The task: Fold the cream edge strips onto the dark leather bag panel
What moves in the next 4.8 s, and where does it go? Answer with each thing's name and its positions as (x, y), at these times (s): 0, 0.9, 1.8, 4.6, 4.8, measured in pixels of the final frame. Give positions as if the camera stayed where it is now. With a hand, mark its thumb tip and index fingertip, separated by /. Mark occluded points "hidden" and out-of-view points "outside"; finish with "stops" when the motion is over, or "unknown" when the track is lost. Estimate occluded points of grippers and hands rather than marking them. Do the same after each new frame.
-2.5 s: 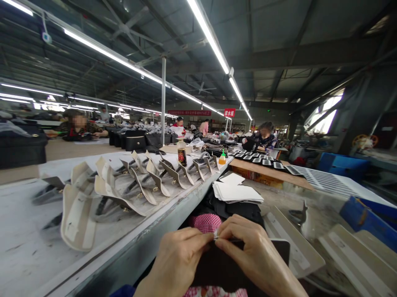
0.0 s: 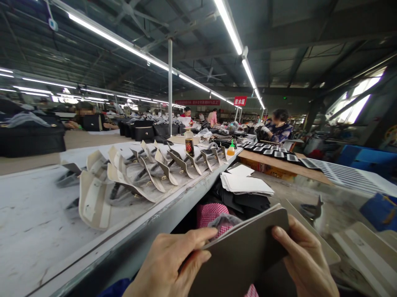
dark leather bag panel with cream backing: (242, 256) (238, 256) (242, 245) (253, 274) (252, 276)
left hand: (207, 244)/(218, 235) (206, 262)/(224, 246) (207, 230)/(219, 228) unknown
right hand: (270, 225)/(268, 228) (265, 223)/(261, 224) (267, 228)/(266, 236) (255, 266)/(247, 264) (259, 272)/(248, 272)

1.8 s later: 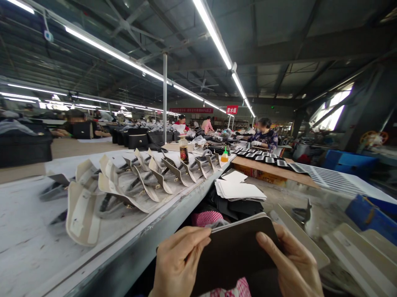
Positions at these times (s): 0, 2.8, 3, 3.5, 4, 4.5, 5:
dark leather bag panel with cream backing: (234, 252) (243, 278) (242, 280) (230, 273) (230, 276) (234, 279) (240, 287)
right hand: (257, 233)/(257, 241) (244, 269)/(238, 269) (248, 274)/(239, 277) (237, 245)/(235, 251) (244, 275)/(235, 253) (248, 260)/(231, 265) (244, 261)/(243, 287)

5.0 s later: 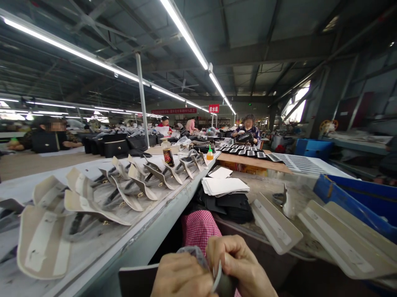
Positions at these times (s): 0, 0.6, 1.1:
dark leather bag panel with cream backing: (220, 282) (208, 271) (195, 273)
left hand: (215, 290)/(213, 291) (204, 259)/(205, 260) (188, 249)/(192, 255)
right hand: (221, 255)/(225, 281) (227, 230)/(206, 251) (206, 253)/(201, 242)

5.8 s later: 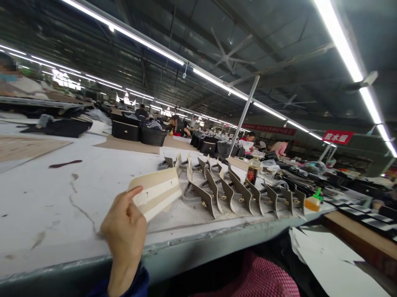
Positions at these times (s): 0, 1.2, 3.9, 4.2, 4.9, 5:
cream bag flap with handle: (156, 192) (271, 270) (268, 254) (277, 268) (291, 288) (287, 285)
left hand: (128, 201)/(140, 188) (246, 264)/(246, 274) (256, 251)/(256, 274) (255, 247)/(253, 233) (272, 269)/(269, 280) (270, 266)/(268, 278)

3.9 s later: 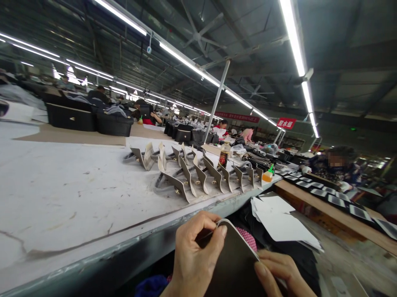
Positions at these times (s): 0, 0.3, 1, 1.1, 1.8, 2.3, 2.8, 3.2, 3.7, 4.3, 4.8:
cream bag flap with handle: (230, 224) (236, 234) (246, 247) (243, 245) (241, 237) (243, 252) (324, 272) (310, 262) (296, 252) (262, 222) (285, 244)
dark leather bag panel: (233, 266) (235, 271) (246, 283) (244, 282) (241, 269) (242, 282) (248, 280) (247, 283) (244, 270) (251, 250) (265, 270)
left hand: (219, 225)/(219, 244) (219, 221)/(218, 210) (231, 237)/(230, 245) (230, 235)/(229, 244) (228, 231)/(235, 241) (231, 241)/(230, 254) (237, 247)/(244, 255) (242, 248)/(245, 261) (227, 237)/(232, 249) (215, 224)/(218, 229) (223, 241)/(234, 249)

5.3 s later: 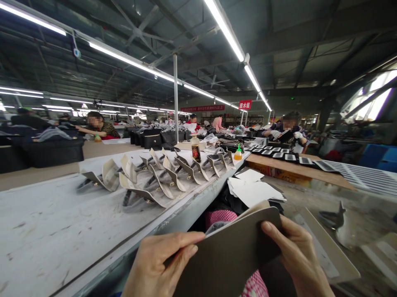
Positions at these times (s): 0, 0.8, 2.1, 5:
cream bag flap with handle: (245, 214) (239, 211) (253, 215) (234, 248)
dark leather bag panel: (231, 257) (235, 249) (247, 256) (248, 272)
left hand: (193, 244)/(206, 242) (190, 228)/(203, 229) (223, 232)/(232, 232) unknown
right hand: (259, 221)/(255, 222) (263, 227)/(255, 217) (265, 230)/(263, 228) (251, 241)/(267, 267)

